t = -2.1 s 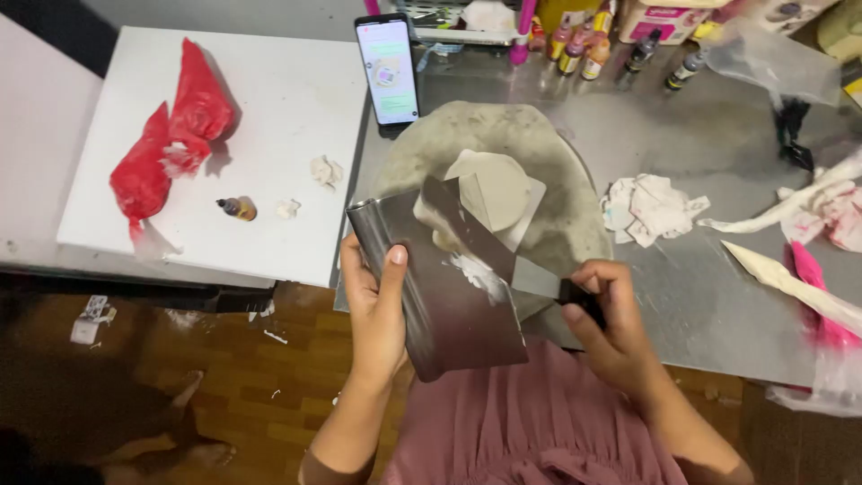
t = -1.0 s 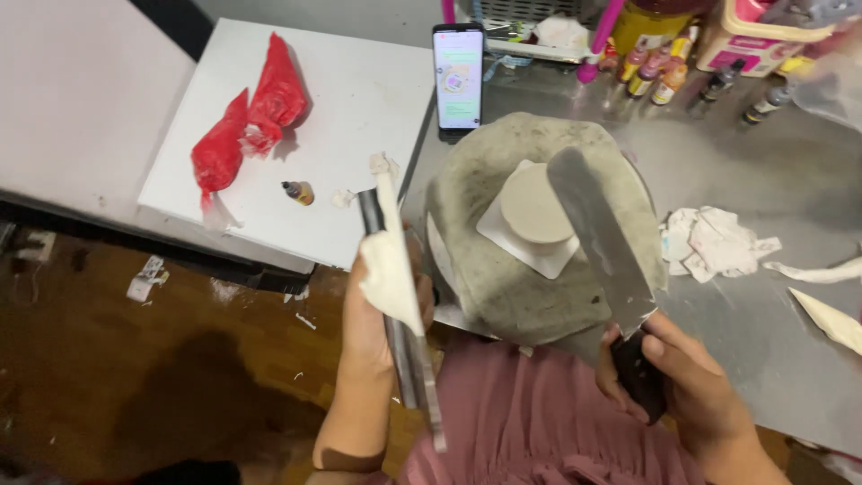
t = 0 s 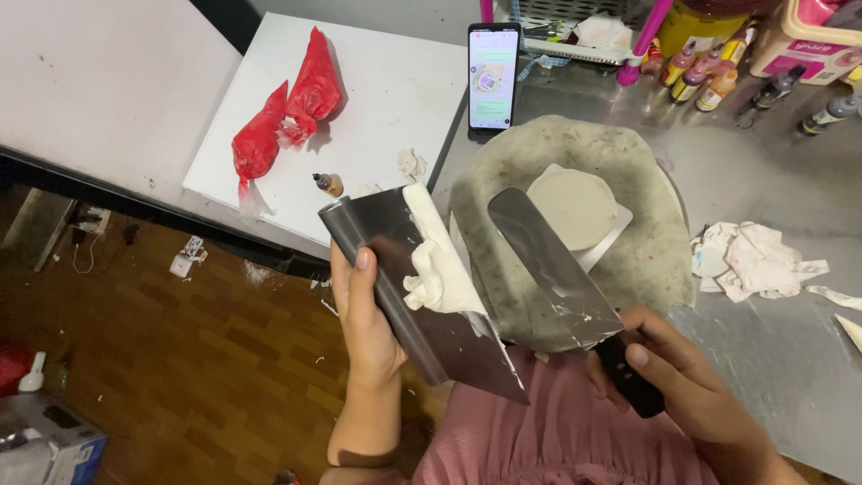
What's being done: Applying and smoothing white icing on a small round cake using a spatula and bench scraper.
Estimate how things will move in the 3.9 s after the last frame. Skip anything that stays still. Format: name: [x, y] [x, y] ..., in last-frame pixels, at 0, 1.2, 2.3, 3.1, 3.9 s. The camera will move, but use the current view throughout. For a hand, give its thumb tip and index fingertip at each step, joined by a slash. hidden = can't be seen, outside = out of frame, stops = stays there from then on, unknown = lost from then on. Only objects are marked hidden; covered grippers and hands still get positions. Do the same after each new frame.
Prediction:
metal bench scraper: [423, 294] [504, 378] [559, 378] [555, 378] [551, 380]
black-handled icing spatula: [576, 296] [634, 232] [680, 287] [677, 295] [675, 293]
left hand: [367, 252]/[368, 212] [463, 300]/[519, 294] [541, 295]/[585, 306] [533, 300]/[567, 310] [530, 299]/[565, 307]
right hand: [633, 346]/[608, 347] [581, 303]/[572, 270] [669, 346]/[657, 305] outside [842, 291]/[845, 293]

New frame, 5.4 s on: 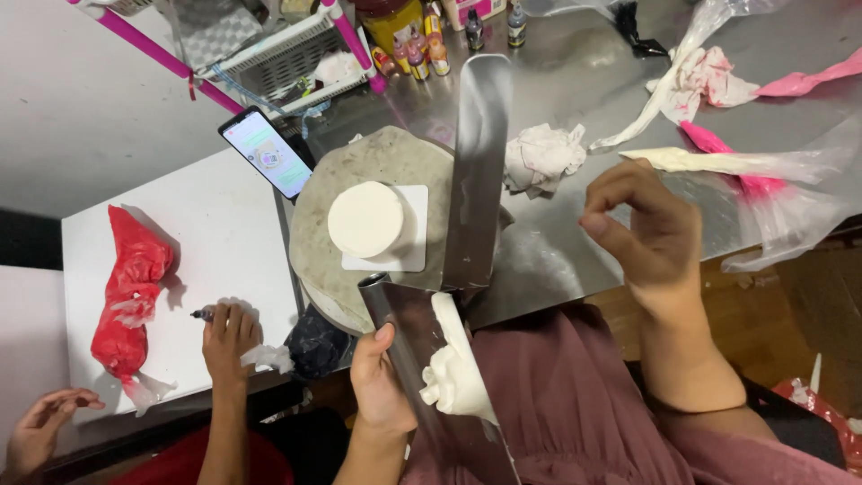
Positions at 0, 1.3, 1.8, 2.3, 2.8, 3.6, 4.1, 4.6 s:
metal bench scraper: [440, 384] [419, 391] [419, 389] [502, 356] [541, 334] [343, 331] [308, 366] [303, 373]
black-handled icing spatula: [470, 242] [442, 261] [450, 257] [593, 215] [664, 219] [493, 308] [448, 289] [458, 259]
left hand: [385, 327]/[428, 308] [365, 339]/[424, 324] [363, 341]/[419, 317] [455, 281]/[513, 277] [501, 260]/[550, 265] [280, 344]/[296, 314] [254, 376]/[265, 341] [244, 388]/[259, 356]
right hand: [583, 224]/[594, 224] [580, 208]/[594, 206] [589, 380]/[594, 374] [543, 304]/[540, 262] [580, 294]/[585, 272] [546, 319]/[538, 300] [491, 295]/[488, 272] [494, 266]/[491, 242]

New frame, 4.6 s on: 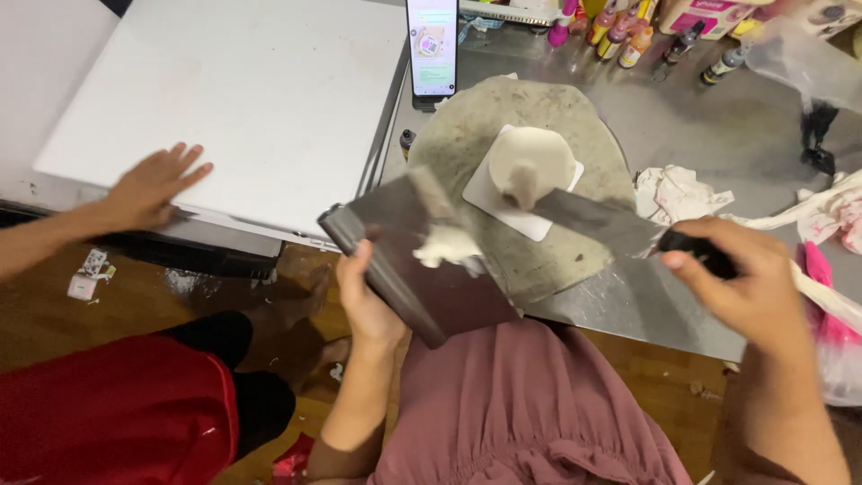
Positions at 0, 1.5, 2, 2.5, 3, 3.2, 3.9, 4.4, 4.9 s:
metal bench scraper: [420, 260] [440, 289] [442, 287] stops
black-handled icing spatula: [625, 232] hidden [520, 125] [487, 161] [461, 162] [512, 86] [551, 42] [539, 13] [452, 156]
small white cake on square board: [531, 166] [539, 171] [548, 180] [549, 187] [544, 197] [539, 200] [522, 208] [533, 205] [549, 197]
left hand: [366, 246]/[382, 222] [387, 258]/[416, 240] [388, 257]/[418, 237] [389, 259]/[420, 236] [390, 256]/[424, 236] [390, 258]/[420, 235] [394, 253]/[431, 232] [393, 255]/[428, 235] [394, 259]/[427, 239]

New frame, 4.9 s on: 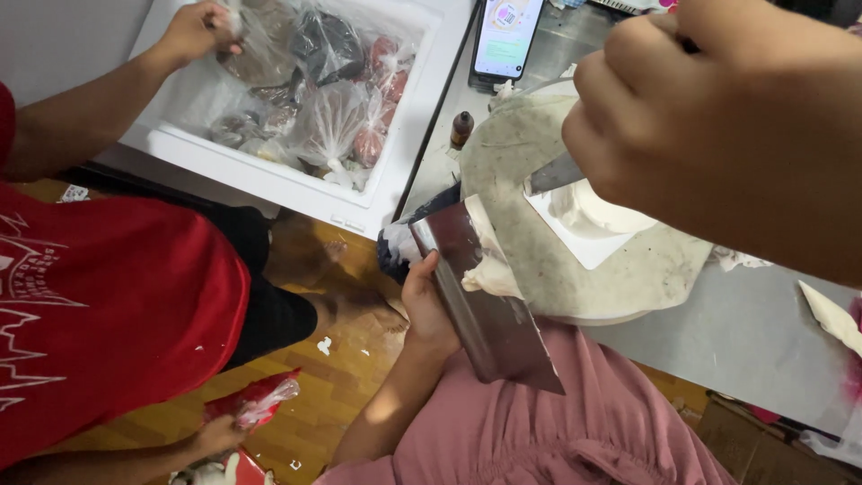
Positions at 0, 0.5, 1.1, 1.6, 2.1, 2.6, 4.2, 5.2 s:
metal bench scraper: [486, 294] [482, 292] [483, 292] [490, 296] [465, 274] [487, 285] [458, 251] [471, 252]
black-handled icing spatula: [563, 171] [567, 169] [642, 79] [661, 50] [640, 124] [643, 96] hidden [602, 244]
round cake turntable: [583, 205] [582, 205] [571, 200] [564, 202] [572, 192] [575, 192] [574, 206] [574, 206]
small white cake on square board: [609, 209] [608, 212] hidden hidden hidden hidden [602, 184] [602, 184]
left hand: [433, 253]/[470, 237] [430, 257]/[463, 243] [430, 256]/[464, 239] [436, 252]/[475, 235] [405, 246]/[440, 221] [434, 250]/[470, 235] [381, 242]/[414, 226] [396, 253]/[402, 221]
right hand: [649, 101]/[701, 95] [671, 93]/[732, 84] [630, 128]/[656, 96] [628, 124]/[647, 86] [616, 149]/[634, 117] [618, 130]/[637, 91] unknown

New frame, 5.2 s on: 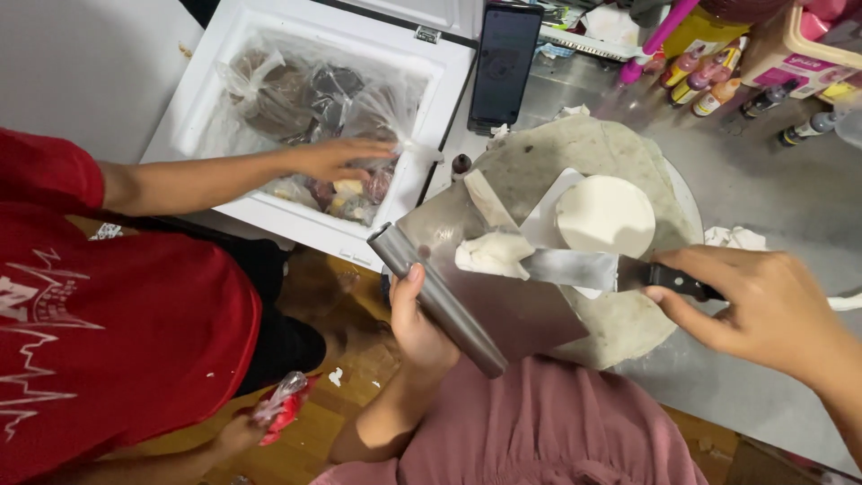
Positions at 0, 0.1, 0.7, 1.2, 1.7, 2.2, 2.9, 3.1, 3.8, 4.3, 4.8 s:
metal bench scraper: [478, 273] [485, 275] [483, 303] [482, 303] [486, 305] [482, 301] [499, 309] [500, 303] [505, 301] [511, 306] [514, 306]
black-handled icing spatula: [603, 271] [618, 264] [606, 218] [596, 175] [596, 80] [610, 163] [589, 94] [589, 114] [594, 61] [616, 67] [605, 98]
round cake turntable: [582, 240] [582, 240] [582, 240] [584, 230] [580, 237] [581, 226] [578, 233] [576, 225] [574, 225] [582, 220] [575, 218]
small white cake on square board: [605, 220] [605, 220] [605, 220] [611, 213] hidden hidden hidden hidden [586, 233] hidden hidden
left hand: [407, 270]/[415, 242] [415, 269]/[428, 241] [422, 264]/[458, 262] [426, 265]/[461, 260] [432, 268]/[466, 255] [425, 264]/[459, 254] [443, 269]/[479, 259] [445, 265]/[483, 256] [447, 259]/[487, 252] [457, 259]/[495, 255] [450, 264]/[490, 255]
right hand: [656, 295]/[662, 268] [671, 281]/[680, 254] unknown

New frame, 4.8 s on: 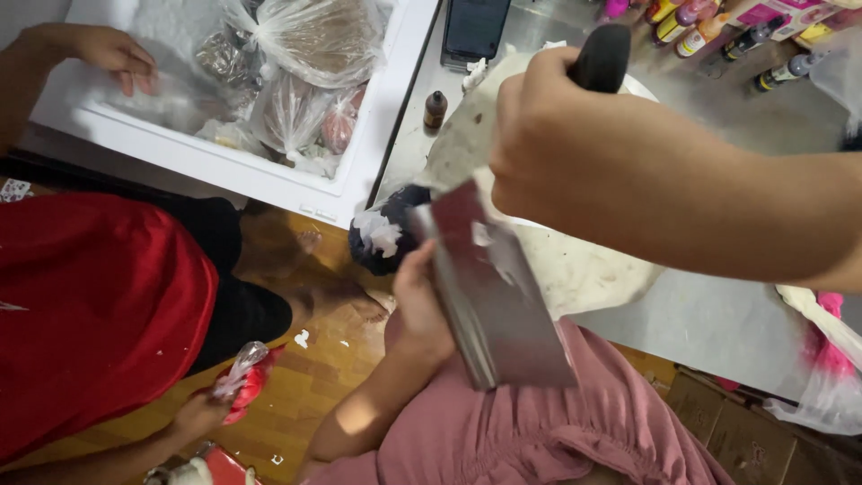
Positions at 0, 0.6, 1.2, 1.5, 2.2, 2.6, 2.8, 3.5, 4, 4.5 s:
metal bench scraper: [493, 286] [494, 278] [491, 284] [481, 275] [459, 251] [500, 271] [464, 248] [488, 268] [497, 277] [484, 268]
black-handled icing spatula: [601, 59] [604, 79] [585, 57] [612, 11] [612, 124] [625, 125] [629, 133] [658, 121] [633, 134] [646, 131]
round cake turntable: [552, 189] [558, 178] [561, 182] [555, 187] [566, 167] stops
small white cake on square board: hidden hidden hidden [566, 198] [578, 154] [585, 127] [588, 116] stops
left hand: [423, 244]/[465, 232] [424, 238]/[464, 222] [427, 247]/[469, 237] [419, 241]/[463, 231] [392, 232]/[429, 213] [434, 230]/[476, 220] [400, 221]/[438, 211] [423, 235]/[469, 220] [427, 241]/[468, 233] [407, 239]/[447, 217]
right hand: [579, 137]/[599, 111] [583, 156]/[600, 125] [569, 139]/[593, 102] [577, 101]/[611, 81] [695, 142]/[722, 118] [747, 115]/[763, 92] [837, 160]/outside [634, 197]/[629, 150] [601, 199]/[615, 148] [611, 186]/[633, 150]

